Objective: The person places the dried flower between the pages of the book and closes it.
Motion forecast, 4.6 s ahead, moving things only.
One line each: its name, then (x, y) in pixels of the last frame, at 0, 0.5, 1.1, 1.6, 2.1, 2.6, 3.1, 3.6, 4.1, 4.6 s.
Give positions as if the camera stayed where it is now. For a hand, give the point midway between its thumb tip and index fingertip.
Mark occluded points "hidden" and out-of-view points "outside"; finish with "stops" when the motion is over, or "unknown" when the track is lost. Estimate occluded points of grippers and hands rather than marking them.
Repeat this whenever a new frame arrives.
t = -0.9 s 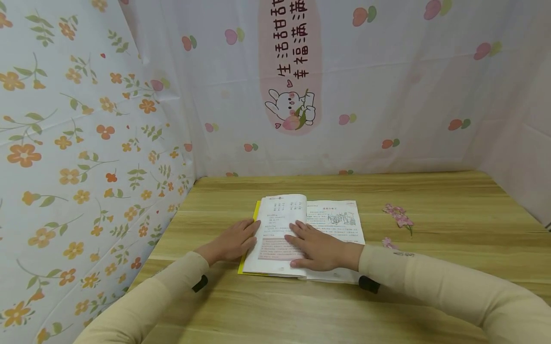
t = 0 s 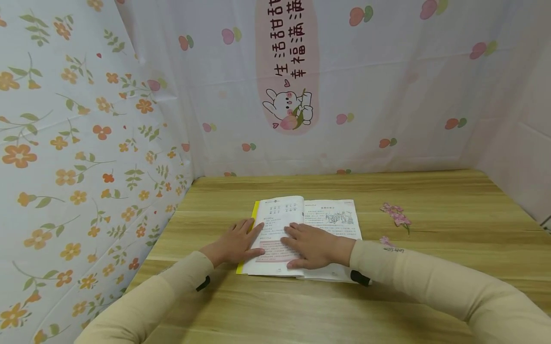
right hand: (286, 253) (303, 236) (378, 207) (413, 209) (407, 216) (404, 217) (405, 218) (405, 218) (402, 222) (404, 216)

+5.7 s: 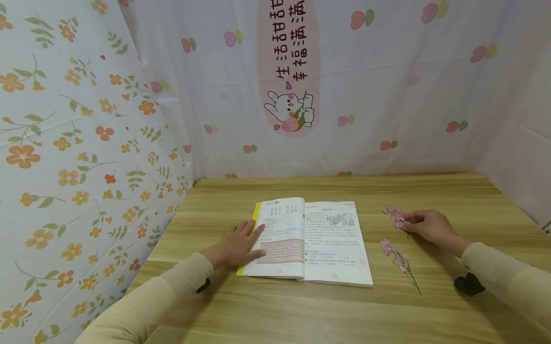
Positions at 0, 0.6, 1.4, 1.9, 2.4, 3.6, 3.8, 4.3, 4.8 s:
short pink dried flower sprig: (397, 218) (396, 218) (379, 215) (345, 213) (326, 220) (315, 225) stops
right hand: (406, 223) (408, 225) (390, 215) (358, 212) (336, 221) (338, 221) (343, 211) stops

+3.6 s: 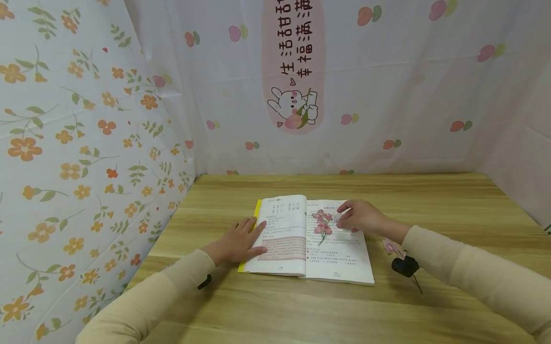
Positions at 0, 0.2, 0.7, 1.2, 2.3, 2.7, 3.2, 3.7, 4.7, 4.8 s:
right hand: (340, 219) (346, 210) (345, 210) (349, 210) (350, 183) (331, 199) (302, 235) (294, 248) (287, 253) (288, 254)

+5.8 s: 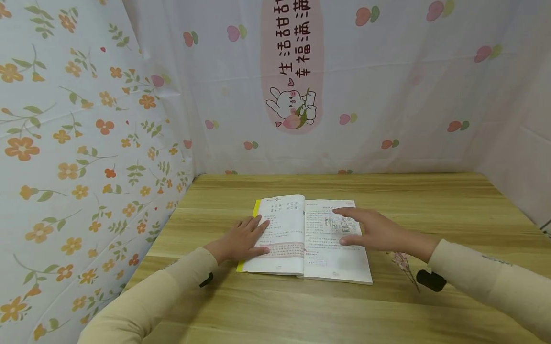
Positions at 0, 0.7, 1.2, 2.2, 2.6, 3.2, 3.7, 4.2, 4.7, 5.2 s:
long-stemmed pink dried flower sprig: (400, 261) (400, 261) (400, 261) (401, 258) (402, 256) (392, 240) (353, 223) (330, 220) (318, 224) (313, 228)
right hand: (340, 228) (402, 237) (409, 254) (407, 260) (408, 254) (400, 236) (364, 220) (337, 215) (323, 220) (318, 226)

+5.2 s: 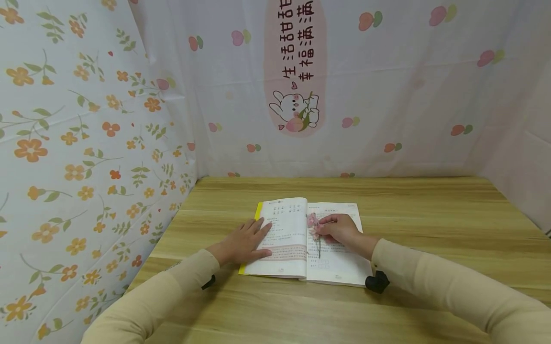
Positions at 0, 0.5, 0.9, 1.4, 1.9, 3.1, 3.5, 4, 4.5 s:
book with yellow cover: (307, 241) (307, 241) (307, 241) (307, 241) (307, 241) (308, 240) (309, 238) (312, 236) (320, 237)
left hand: (275, 239) (275, 239) (275, 239) (275, 239) (275, 239) (277, 229) (277, 218) (294, 209) (322, 207)
right hand: (321, 228) (321, 228) (329, 228) (349, 232) (361, 245) stops

